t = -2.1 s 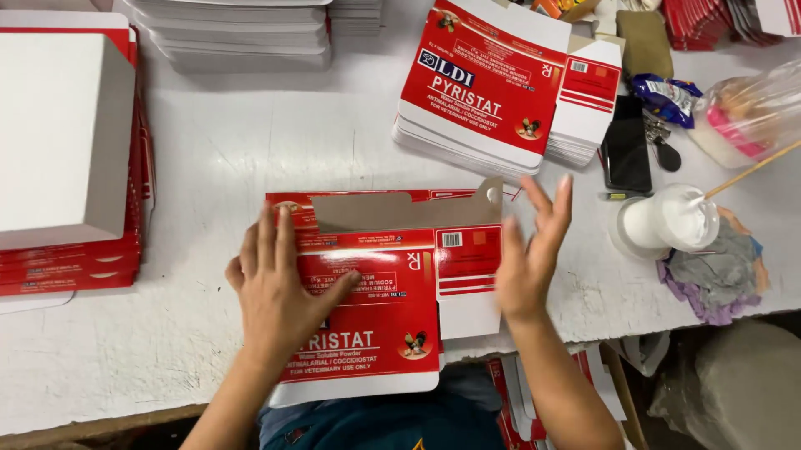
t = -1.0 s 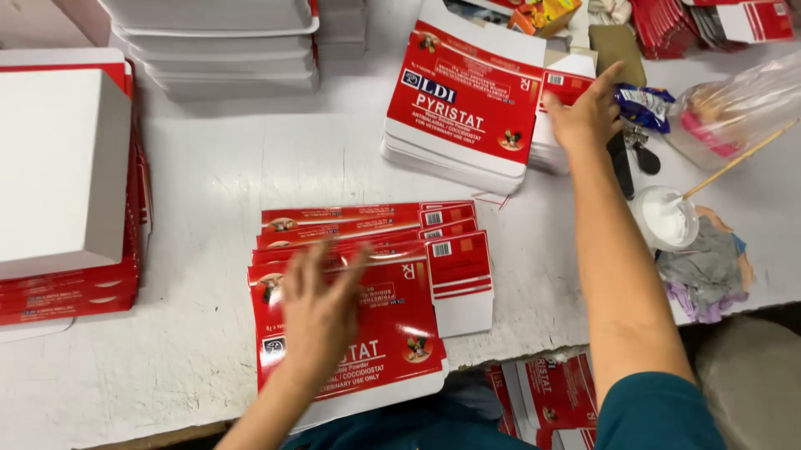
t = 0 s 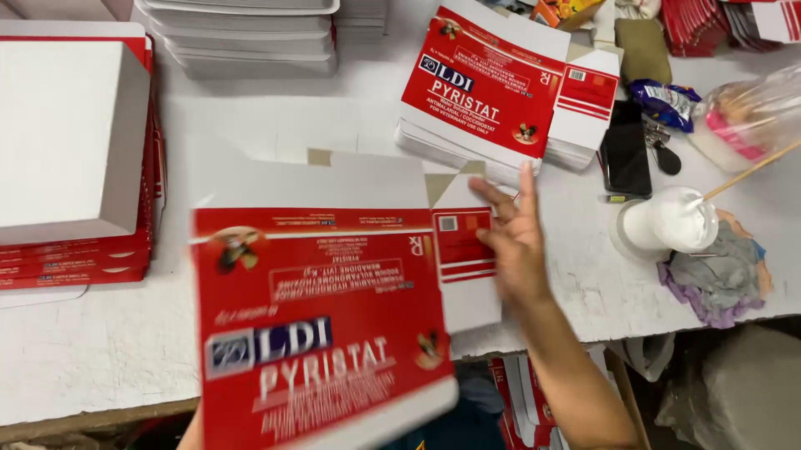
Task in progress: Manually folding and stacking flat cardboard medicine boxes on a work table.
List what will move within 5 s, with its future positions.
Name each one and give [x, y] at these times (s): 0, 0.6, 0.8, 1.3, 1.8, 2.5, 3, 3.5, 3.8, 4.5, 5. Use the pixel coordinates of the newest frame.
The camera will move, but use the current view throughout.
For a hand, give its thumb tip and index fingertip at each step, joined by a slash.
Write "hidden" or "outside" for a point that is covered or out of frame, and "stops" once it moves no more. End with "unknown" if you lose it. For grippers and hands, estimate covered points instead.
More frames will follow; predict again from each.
red and white Pyristat carton: [344, 300] [432, 318] [380, 309] [380, 292] [381, 285] [382, 289] [382, 286] [389, 283] [385, 285] [411, 301] [371, 290]
left hand: [302, 279]/[307, 274] [299, 239]/[305, 240] [280, 254]/[283, 223] [356, 289]/[289, 218] [356, 285]/[287, 216] [351, 287]/[282, 223] [355, 289]/[293, 234] [357, 283]/[285, 233] [353, 286]/[282, 233] [337, 246]/[339, 213] [295, 234]/[285, 223]
right hand: [493, 227]/[543, 157] [548, 224]/[502, 192] [496, 240]/[512, 182] [637, 216]/[695, 181] [639, 229]/[670, 212] [652, 238]/[662, 215] [486, 237]/[498, 194] [363, 262]/[349, 212] [330, 260]/[313, 226] [522, 222]/[568, 167] [415, 193]/[403, 153]

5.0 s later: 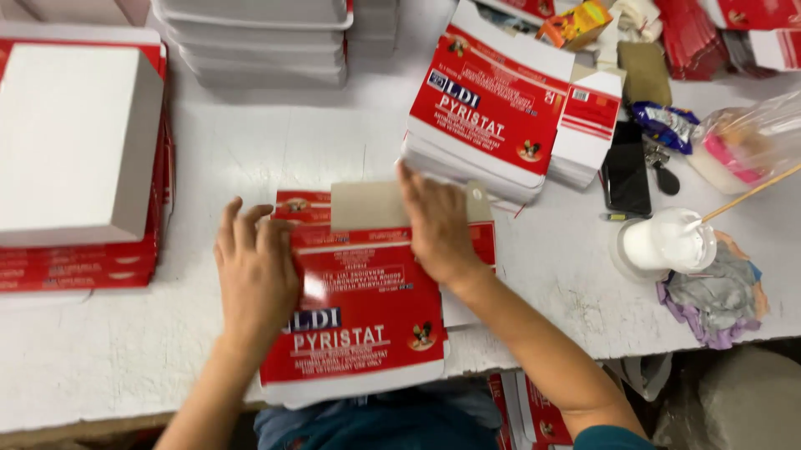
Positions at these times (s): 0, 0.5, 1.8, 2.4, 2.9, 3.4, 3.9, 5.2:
red and white Pyristat carton: [373, 297] [370, 303] [363, 315] hidden hidden hidden hidden hidden
red and white Pyristat carton: [508, 98] [508, 98] [507, 101] [328, 309] [382, 313] [349, 320] [364, 312] [389, 298]
left hand: [301, 241]/[291, 230] [358, 270]/[297, 208] [366, 280]/[374, 245] [305, 345]/[298, 322] [277, 259]/[283, 249] [213, 263]/[250, 259] [288, 291]/[260, 238] [344, 289]/[286, 240]
right hand: [418, 204]/[408, 165] [453, 260]/[463, 223] [566, 116]/[642, 70] [504, 239]/[555, 167] [496, 258]/[526, 201] [479, 268]/[479, 228] [472, 278]/[500, 213] [346, 275]/[326, 222]

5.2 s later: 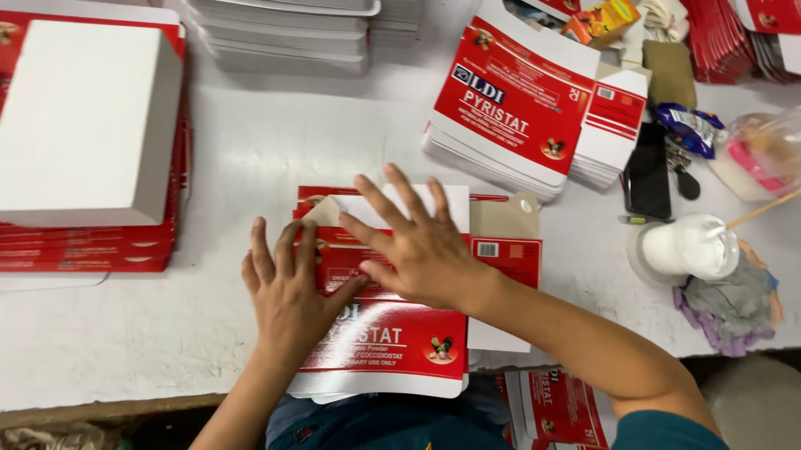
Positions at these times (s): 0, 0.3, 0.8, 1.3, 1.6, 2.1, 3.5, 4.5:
red and white Pyristat carton: [407, 290] [407, 289] [418, 308] [392, 298] [398, 296] [407, 301] [386, 300] hidden
red and white Pyristat carton: [536, 95] [536, 95] [536, 95] [536, 95] [536, 95] [536, 95] [559, 68] [400, 314]
left hand: [362, 279]/[305, 227] [363, 282]/[306, 228] [325, 260]/[327, 216] [301, 236]/[302, 241] [387, 270]/[325, 207] [386, 282]/[305, 201] [408, 291]/[404, 244] [304, 244]/[306, 230]
right hand: [366, 266]/[349, 210] [363, 265]/[348, 227] [537, 228]/[619, 175] [444, 208]/[454, 163] [434, 228]/[424, 182] [556, 223]/[599, 182] [634, 126]/[741, 50] [543, 249]/[551, 202]

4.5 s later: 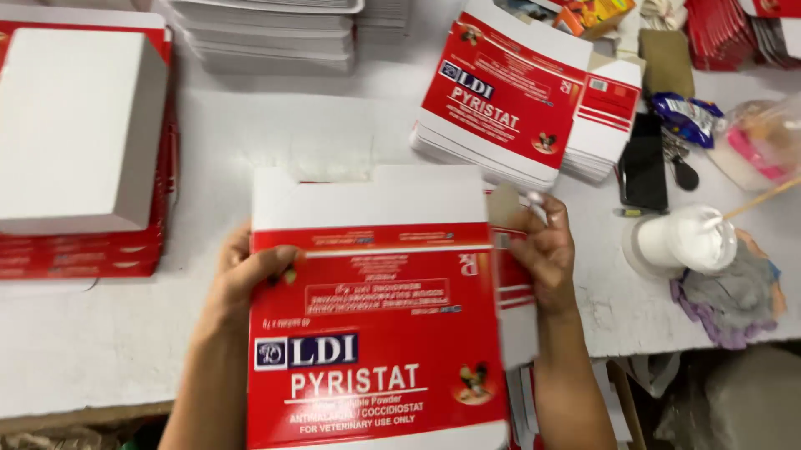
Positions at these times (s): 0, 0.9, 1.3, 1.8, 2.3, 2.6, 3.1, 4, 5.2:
red and white Pyristat carton: [388, 312] [398, 288] [394, 291] [388, 297] [391, 293] [386, 304] [388, 324] [376, 303] [373, 309]
left hand: [291, 247]/[293, 233] [358, 292]/[297, 236] [360, 287]/[290, 234] [364, 285]/[295, 232] [340, 283]/[300, 239] [342, 286]/[281, 244] [297, 274]/[290, 235] [377, 272]/[313, 206] [377, 283]/[385, 245]
right hand: [529, 243]/[537, 196] [475, 250]/[502, 202] [365, 244]/[337, 190] [344, 242]/[315, 222] [213, 273]/[98, 257] [353, 261]/[345, 198] [511, 228]/[601, 169] [425, 245]/[410, 208] [517, 171]/[582, 112]

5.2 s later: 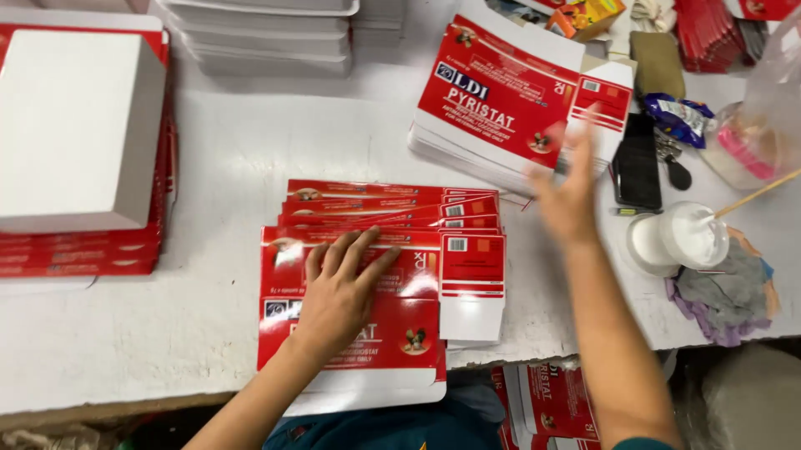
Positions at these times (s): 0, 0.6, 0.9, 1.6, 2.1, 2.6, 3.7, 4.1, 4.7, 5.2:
red and white Pyristat carton: [521, 90] [521, 90] [519, 91] [358, 311] [391, 315] [391, 282] [396, 280] [400, 287] stops
left hand: [380, 279]/[389, 241] [410, 292]/[396, 245] [411, 290]/[397, 242] [237, 269]/[255, 258] [293, 252]/[286, 237] [358, 285]/[291, 214] [360, 283]/[300, 213] [364, 290]/[302, 223] stops
right hand: [521, 169]/[588, 111] [569, 109]/[666, 58] [601, 85]/[688, 8] [500, 250]/[546, 184] [516, 252]/[538, 201] [651, 243]/[737, 205] [654, 235]/[684, 222] [735, 244]/[753, 227] [526, 126]/[539, 85] [515, 131]/[531, 92]

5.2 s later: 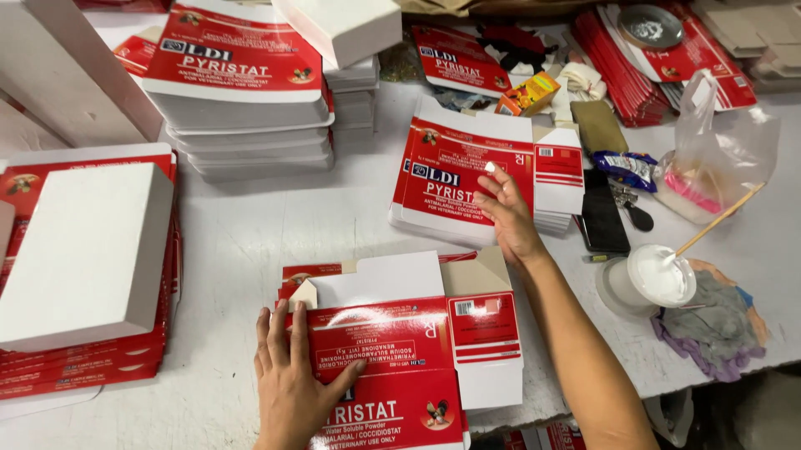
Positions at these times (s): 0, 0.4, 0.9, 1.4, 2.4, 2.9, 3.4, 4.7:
red and white Pyristat carton: [400, 355] [401, 353] [401, 353] [402, 351] [392, 364] [378, 356] [387, 348] [370, 358]
red and white Pyristat carton: [488, 167] [488, 167] [488, 167] [488, 167] [488, 167] [488, 167] [488, 167] [500, 140]
left hand: [361, 363]/[298, 303] [361, 360]/[290, 304] [364, 361]/[304, 304] [364, 361]/[305, 303] [306, 328]/[305, 290] [302, 310]/[293, 292] [370, 338]/[303, 277] [393, 354]/[392, 318]
right hand: [481, 199]/[490, 165] [496, 205]/[496, 170] [520, 283]/[510, 251] [521, 286]/[505, 268] [492, 270]/[546, 213] [413, 267]/[404, 225] [464, 302]/[492, 261] [583, 130]/[643, 94]

